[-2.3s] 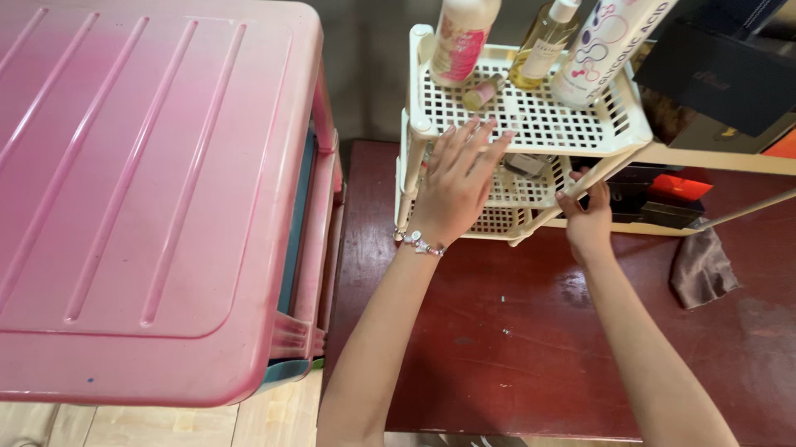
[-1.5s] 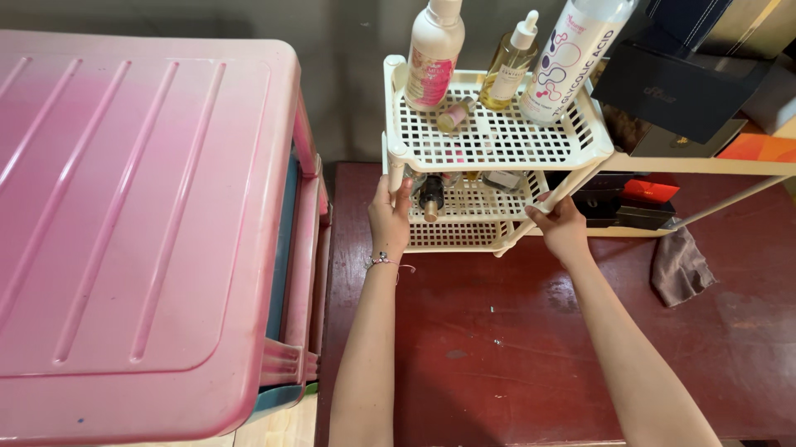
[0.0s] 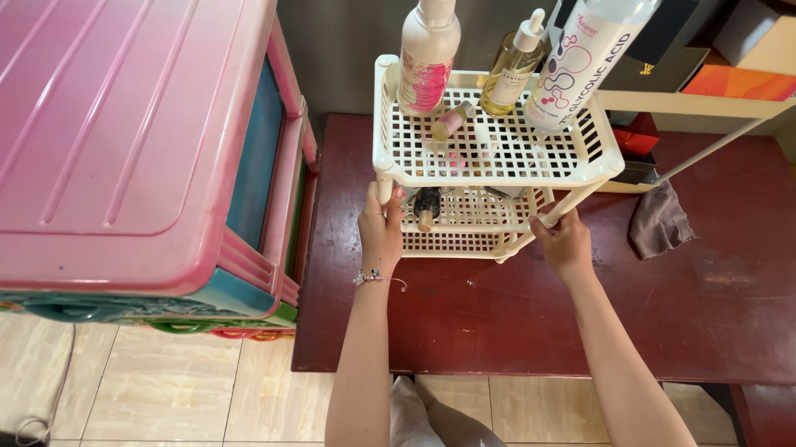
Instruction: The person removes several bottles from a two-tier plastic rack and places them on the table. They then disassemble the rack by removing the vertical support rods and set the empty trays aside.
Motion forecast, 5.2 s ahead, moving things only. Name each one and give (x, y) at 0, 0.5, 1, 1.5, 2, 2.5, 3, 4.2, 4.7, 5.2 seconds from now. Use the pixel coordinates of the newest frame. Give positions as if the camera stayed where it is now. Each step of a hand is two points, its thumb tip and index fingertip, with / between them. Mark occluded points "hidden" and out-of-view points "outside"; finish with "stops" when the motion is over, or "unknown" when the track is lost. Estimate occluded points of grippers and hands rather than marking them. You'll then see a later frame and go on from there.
cream plastic tiered rack: (473, 209) (479, 220) (461, 225) stops
cream perforated plastic tray: (491, 139) (499, 152) (480, 157) stops
large clear glycolic acid bottle: (582, 60) (582, 60) (582, 60) (582, 60) (615, 68) (632, 58) outside (705, 301) (717, 298) (717, 298)
left hand: (400, 189)/(398, 191) (403, 204)/(395, 203) (456, 218)/(394, 194) (573, 187)/(544, 160) (571, 180)/(541, 174) (582, 170)/(560, 73) (732, 155)/(681, 75) (670, 315)/(672, 286) (724, 300)/(731, 264) (705, 215)/(743, 170)
right hand: (532, 220)/(548, 212) (535, 233)/(557, 221) (564, 227)/(642, 182) (558, 126)/(658, 59) (561, 140)/(615, 67) (575, 129)/(624, 60) (741, 121)/(767, 65) (690, 315)/(706, 293) (754, 295)/outside (708, 207)/(719, 163)

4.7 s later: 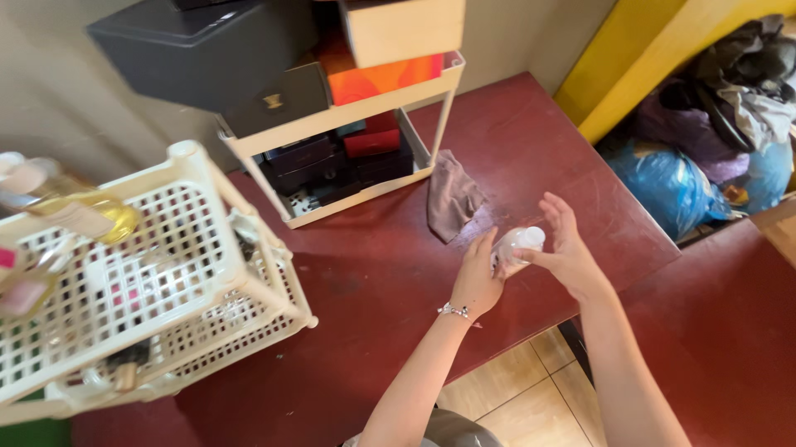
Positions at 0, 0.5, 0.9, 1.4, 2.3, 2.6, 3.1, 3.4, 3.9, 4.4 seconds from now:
small pink-label dropper bottle: (27, 291) (27, 291) hidden hidden (190, 286) (412, 252) (473, 262) (465, 265) (460, 266) (446, 275)
left hand: (501, 266)/(494, 228) (310, 275)/(291, 226) outside (45, 289)/(11, 249) (163, 298)/(173, 248) (401, 262)/(391, 214) (464, 271)/(465, 247) (459, 275)/(463, 250) (458, 266)/(452, 236) (241, 257)/(210, 217)
right hand: (516, 255)/(546, 194) (346, 243)/(326, 195) (71, 276)/(50, 238) (61, 272)/(64, 241) (239, 274)/(232, 199) (427, 255)/(428, 218) (475, 266)/(476, 255) (470, 266)/(468, 262) (468, 264)/(467, 244) (329, 189)/(328, 173)

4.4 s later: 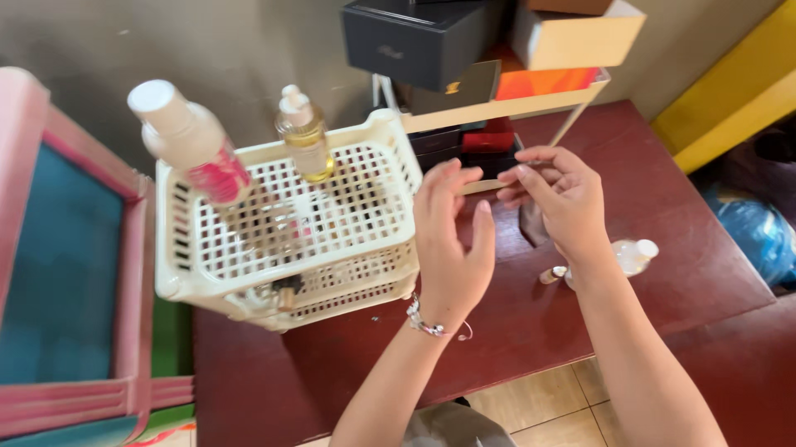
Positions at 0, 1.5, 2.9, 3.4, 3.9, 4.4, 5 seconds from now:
yellow serum dropper bottle: (305, 139) (457, 146) (544, 255) (535, 261) stops
white bottle with pink label: (190, 147) (190, 147) (190, 147) (190, 147) (190, 147) (193, 145) (230, 146)
left hand: (484, 207)/(474, 171) (431, 143)/(441, 105) (530, 246)/(534, 245) (533, 196)/(533, 166) (204, 181)/(99, 165) (217, 166)/(151, 133) (253, 178)/(185, 126)
right hand: (523, 170)/(519, 158) (468, 164)/(486, 110) (539, 267)/(551, 245) (550, 174)/(558, 146) (305, 200)/(301, 151) (220, 205)/(222, 139) (242, 187)/(246, 127)

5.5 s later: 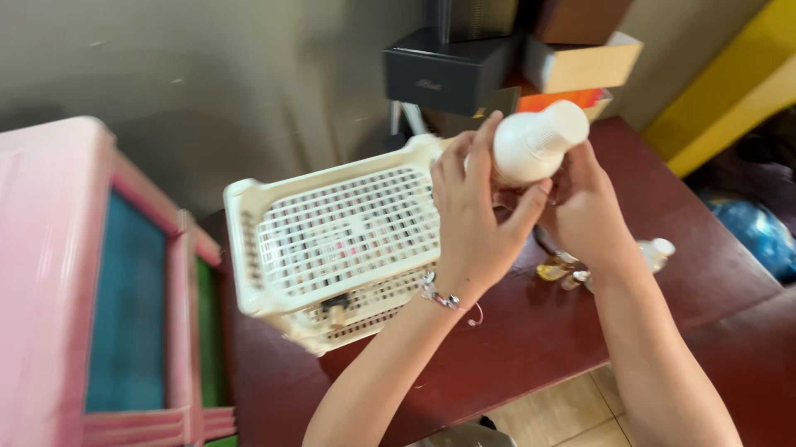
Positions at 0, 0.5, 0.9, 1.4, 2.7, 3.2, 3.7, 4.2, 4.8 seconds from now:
cream plastic tiered rack: (363, 296) (363, 296) (363, 296) (363, 296) (363, 296) (363, 296) (381, 290) (373, 290) (369, 298)
white bottle with pink label: (532, 149) (657, 239) (613, 294) (606, 300) (593, 310) stops
left hand: (547, 187)/(497, 116) (674, 260)/(647, 211) (627, 305)/(607, 274) (617, 310)/(604, 276) (381, 285)/(378, 266) (296, 295)/(275, 279) (308, 297)/(285, 293) (291, 299)/(292, 281) (284, 307)/(292, 287)
right hand: (509, 188)/(532, 125) (652, 263)/(662, 219) (620, 310)/(626, 275) (604, 315)/(614, 282) (409, 274)/(403, 232) (319, 312)/(308, 278) (307, 315)/(305, 288) (315, 316)/(299, 287) (321, 307)/(319, 283)

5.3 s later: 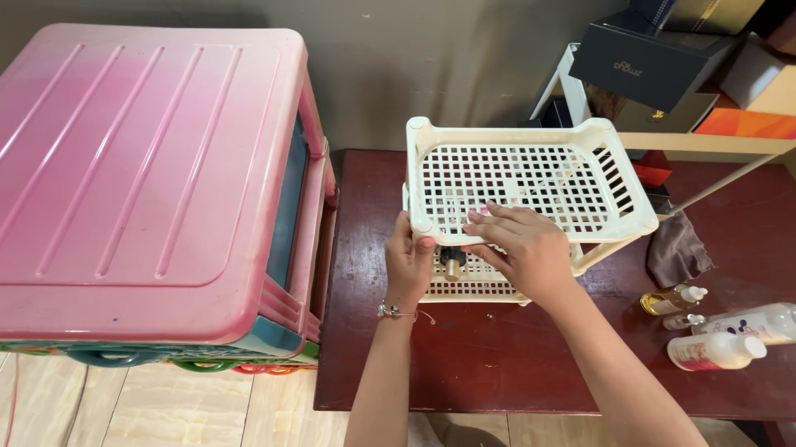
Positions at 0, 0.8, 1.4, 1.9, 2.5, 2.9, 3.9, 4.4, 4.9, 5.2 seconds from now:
left hand: (430, 240)/(432, 226) (443, 238)/(403, 223) (596, 238)/(587, 231) (598, 233)/(591, 231) (600, 235)/(593, 230) (487, 234)/(475, 205) (395, 178)/(391, 158) (384, 134)/(408, 126) (399, 127)/(429, 131) (401, 128)/(429, 130)
right hand: (468, 250)/(471, 229) (585, 229)/(600, 215) (639, 226)/(607, 206) (640, 221)/(596, 213) (648, 222)/(594, 209) (658, 217)/(597, 225) (667, 193)/(633, 195) (537, 201)/(553, 173) (410, 257)/(428, 193) (432, 256)/(420, 210)

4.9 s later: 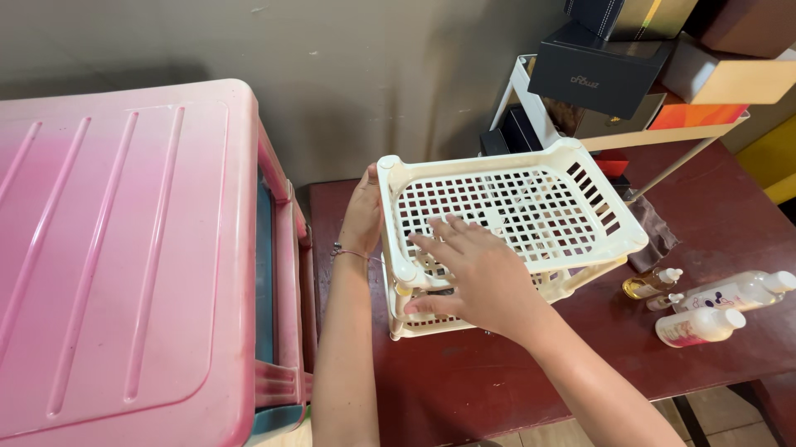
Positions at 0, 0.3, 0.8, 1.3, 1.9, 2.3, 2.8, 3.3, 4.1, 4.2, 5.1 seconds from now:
cream plastic tiered rack: (491, 283) (491, 284) (496, 286) (488, 284) (491, 283) (495, 284) (506, 287) (495, 291) (478, 287) (481, 286) (478, 273)
cream perforated plastic tray: (500, 217) (499, 217) (506, 218) (500, 215) (504, 214) (508, 214) (512, 218) (503, 217) (501, 214) (504, 213) (509, 202)
left hand: (369, 166)/(401, 164) (371, 167)/(399, 163) (391, 177)/(407, 168) (391, 177)/(400, 166) (396, 174)/(399, 164) (385, 175)/(387, 161) (463, 223)/(445, 193) (635, 280)/(599, 251) (639, 253)/(599, 255) (641, 253)/(604, 253) (653, 227)/(619, 236)
right hand: (410, 309)/(417, 238) (431, 301)/(411, 256) (440, 286)/(420, 257) (431, 287)/(418, 256) (431, 287)/(422, 255) (433, 291)/(425, 257) (629, 179)/(619, 161) (570, 169)/(557, 164) (555, 166)/(542, 161) (557, 165)/(543, 159) (558, 159)/(546, 158)

